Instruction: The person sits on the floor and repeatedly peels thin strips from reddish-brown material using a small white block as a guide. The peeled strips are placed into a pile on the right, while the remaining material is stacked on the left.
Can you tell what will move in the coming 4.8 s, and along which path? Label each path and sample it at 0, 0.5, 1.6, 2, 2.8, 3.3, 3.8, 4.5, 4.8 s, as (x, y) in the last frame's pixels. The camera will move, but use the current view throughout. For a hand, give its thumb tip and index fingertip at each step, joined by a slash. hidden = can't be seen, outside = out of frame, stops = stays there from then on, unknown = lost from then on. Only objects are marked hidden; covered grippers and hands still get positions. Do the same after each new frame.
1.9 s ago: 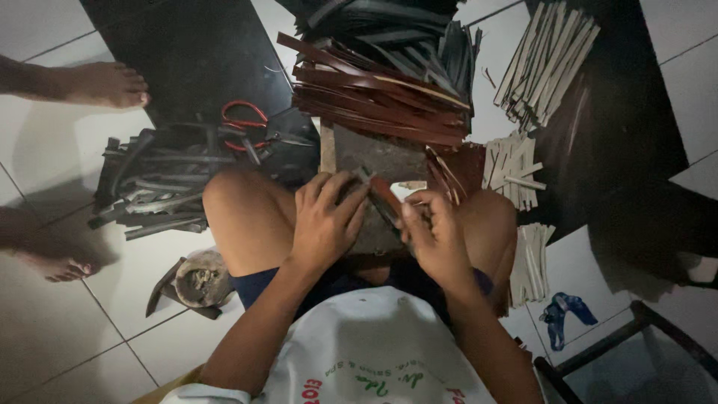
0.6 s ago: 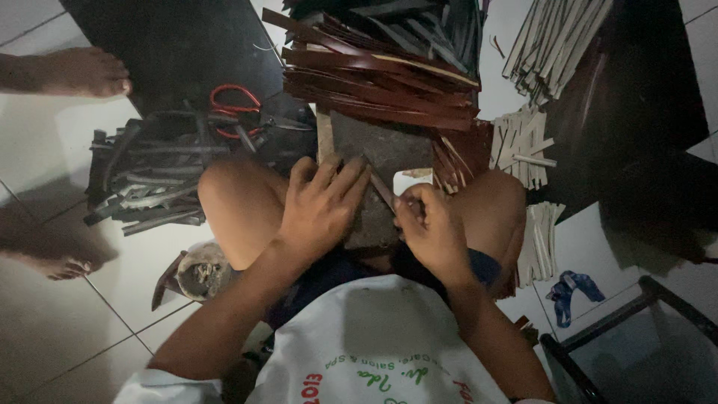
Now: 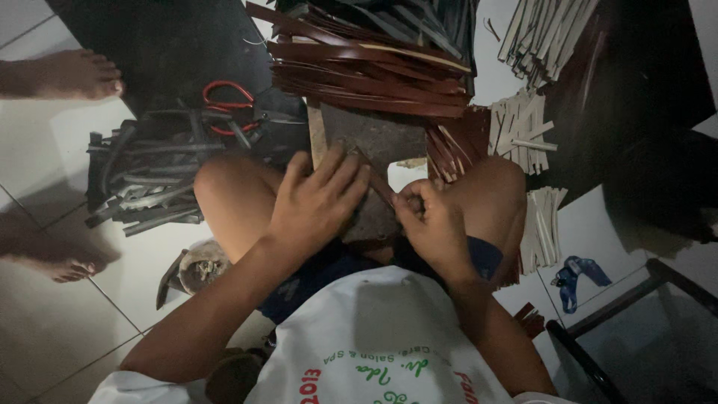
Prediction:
reddish-brown strip: (383, 190) (371, 175) (381, 187) (372, 175) (376, 183) (364, 173) (354, 166) stops
left hand: (349, 192)/(362, 166) (337, 183)/(351, 151) (350, 194)/(368, 172) (356, 202)/(370, 176) (353, 203)/(376, 181) (360, 215)/(378, 187) (358, 209)/(376, 183) (369, 216)/(385, 192) (372, 222)/(399, 200)
right hand: (395, 199)/(403, 197) (373, 171)/(393, 174) (395, 200)/(409, 199) (383, 185)/(396, 177) (411, 215)/(410, 206) (399, 207)/(402, 195) (414, 210)/(419, 207) (412, 219)/(416, 206) (415, 219)/(417, 207)

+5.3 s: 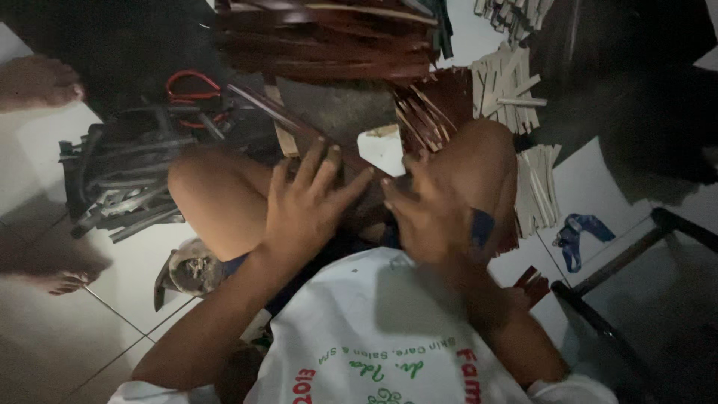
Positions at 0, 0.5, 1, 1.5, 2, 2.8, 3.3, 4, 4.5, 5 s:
reddish-brown strip: (309, 135) (316, 144) (328, 176) (372, 205) outside hidden hidden hidden hidden hidden
reddish-brown strip: hidden hidden hidden hidden hidden hidden hidden (614, 29) (404, 164) (343, 126)
left hand: (340, 194)/(368, 168) (357, 208)/(347, 189) (335, 186)/(339, 189) (301, 128)/(316, 136) (311, 152)/(319, 150) (251, 111)/(252, 101) outside (320, 61)/(335, 15) (337, 135)/(326, 104) (306, 130)/(300, 109)
right hand: (392, 207)/(386, 188) (383, 195)/(390, 185) (396, 241)/(391, 239) (433, 274)/(429, 268) (625, 86)/(624, 80) outside outside (545, 61)/(582, 33) (431, 166)/(430, 154) (366, 125)/(368, 125)

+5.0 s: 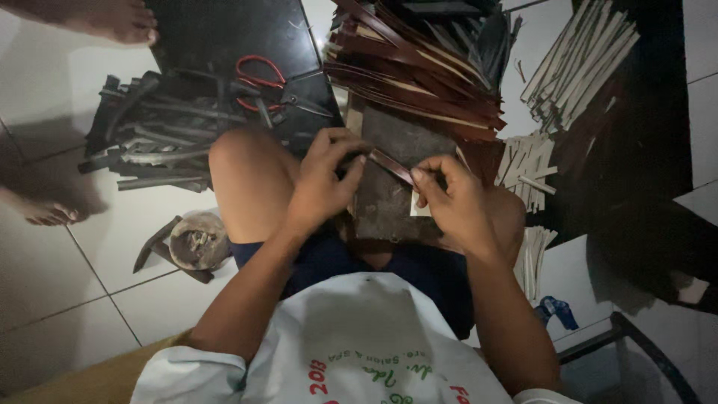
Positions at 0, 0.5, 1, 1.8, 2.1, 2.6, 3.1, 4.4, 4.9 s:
reddish-brown strip: (396, 168) (394, 166) (398, 173) (403, 181) (399, 175) (407, 179) (412, 184) (402, 183) (384, 176)
left hand: (364, 161)/(366, 142) (369, 152)/(360, 140) (371, 159)/(377, 144) (381, 194)/(387, 169) (370, 189)/(387, 161) (371, 189)/(388, 162) (376, 193)/(404, 172) (377, 201)/(396, 178) (393, 216)/(409, 188)
right hand: (415, 173)/(415, 174) (412, 171)/(412, 172) (414, 181)/(423, 179) (412, 183)/(425, 181) (402, 177)/(418, 176) (426, 188)/(433, 185) (425, 191)/(430, 189) (426, 200)/(434, 202) (438, 209)/(442, 204)

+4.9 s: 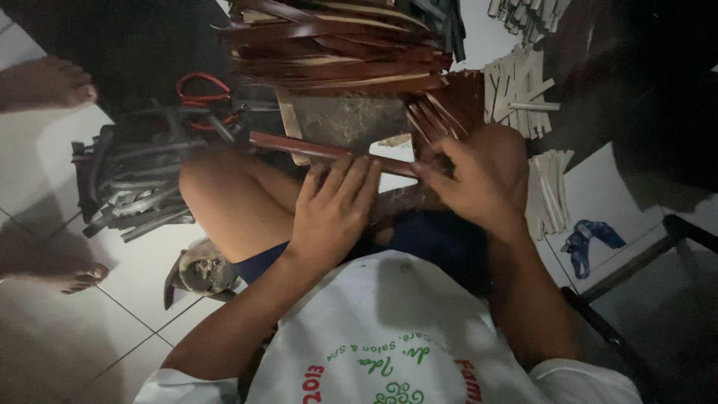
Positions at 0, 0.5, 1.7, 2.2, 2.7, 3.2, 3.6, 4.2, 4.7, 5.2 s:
reddish-brown strip: (342, 155) (337, 157) (344, 157) (348, 197) (377, 196) (594, 80) outside hidden hidden hidden
dark gray strip: hidden hidden hidden hidden hidden hidden hidden hidden outside (359, 133)
left hand: (365, 194)/(372, 159) (378, 205)/(383, 163) (397, 219)/(397, 196) (354, 196)/(357, 205) (305, 133)/(316, 143) (326, 133)/(325, 109) (301, 157)/(304, 142) (265, 99)/(262, 70) (276, 113)/(278, 90) (285, 117)/(279, 112)
right hand: (416, 169)/(420, 162) (416, 170)/(417, 162) (419, 174)/(423, 163) (416, 237)/(412, 227) (448, 253)/(447, 243) (584, 128)/(579, 118) (561, 40)/(579, 24) outside outside (322, 51)/(323, 28)

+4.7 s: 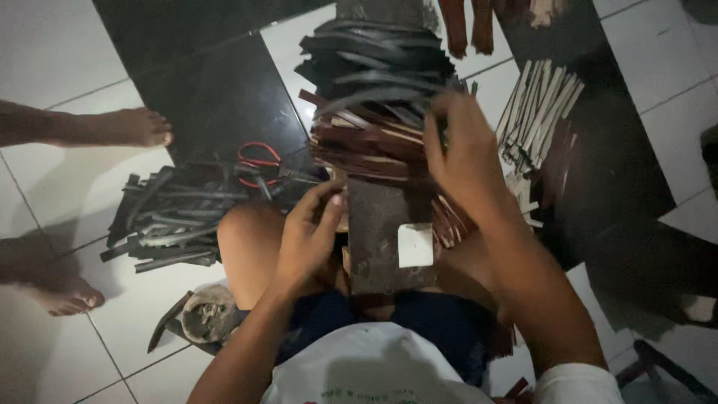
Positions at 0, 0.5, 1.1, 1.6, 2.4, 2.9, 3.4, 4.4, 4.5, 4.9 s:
dark gray strip: (381, 94) (390, 225) (401, 238) (378, 225) hidden hidden hidden hidden hidden hidden
reddish-brown strip: hidden (368, 127) (370, 134) (376, 216) (377, 224) (385, 230) (385, 230) (385, 233) (385, 234) (377, 228)
left hand: (338, 200)/(341, 183) (336, 202)/(329, 196) (356, 214)/(350, 201) (349, 214)/(346, 203) (357, 211)/(348, 204) (353, 220)/(367, 211) (356, 247)/(367, 216) (353, 243)/(368, 221) (354, 250)/(372, 225) (359, 252)/(372, 225)
right hand: (429, 119)/(435, 108) (383, 166)/(387, 152) (420, 177)/(420, 169) (388, 225)/(391, 222) (390, 227)/(397, 225) (398, 235)/(406, 237) (395, 233)/(405, 234) (399, 242)/(409, 235) (399, 242)/(408, 235) (384, 230)/(400, 226)

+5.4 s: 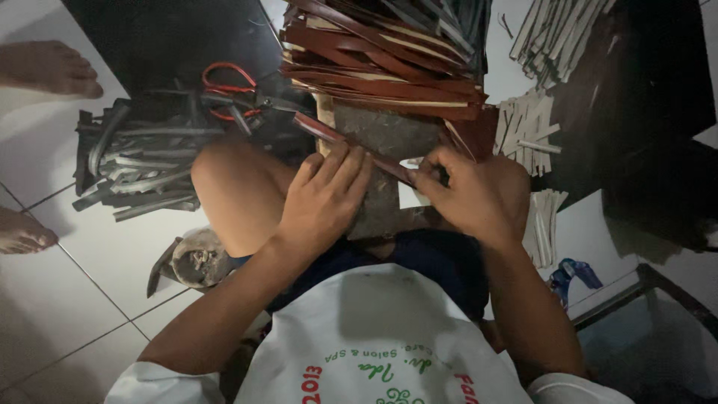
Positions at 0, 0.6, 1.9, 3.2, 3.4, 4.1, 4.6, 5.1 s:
reddish-brown strip: (383, 164) (387, 168) (363, 158) (360, 155) (354, 152) (402, 208) (387, 202) (601, 92)
left hand: (354, 186)/(364, 152) (368, 196)/(383, 161) (397, 219)/(409, 178) (328, 175)/(351, 147) (290, 157)/(296, 135) (393, 200)/(391, 192) (341, 121)/(351, 123) (345, 147)/(350, 131)
right hand: (416, 177)/(422, 174) (414, 176)/(423, 173) (418, 189)/(428, 187) (431, 211)/(429, 197) (430, 215)/(429, 196) (407, 220)/(418, 190) (433, 263)/(423, 276) (608, 177)/(586, 179)

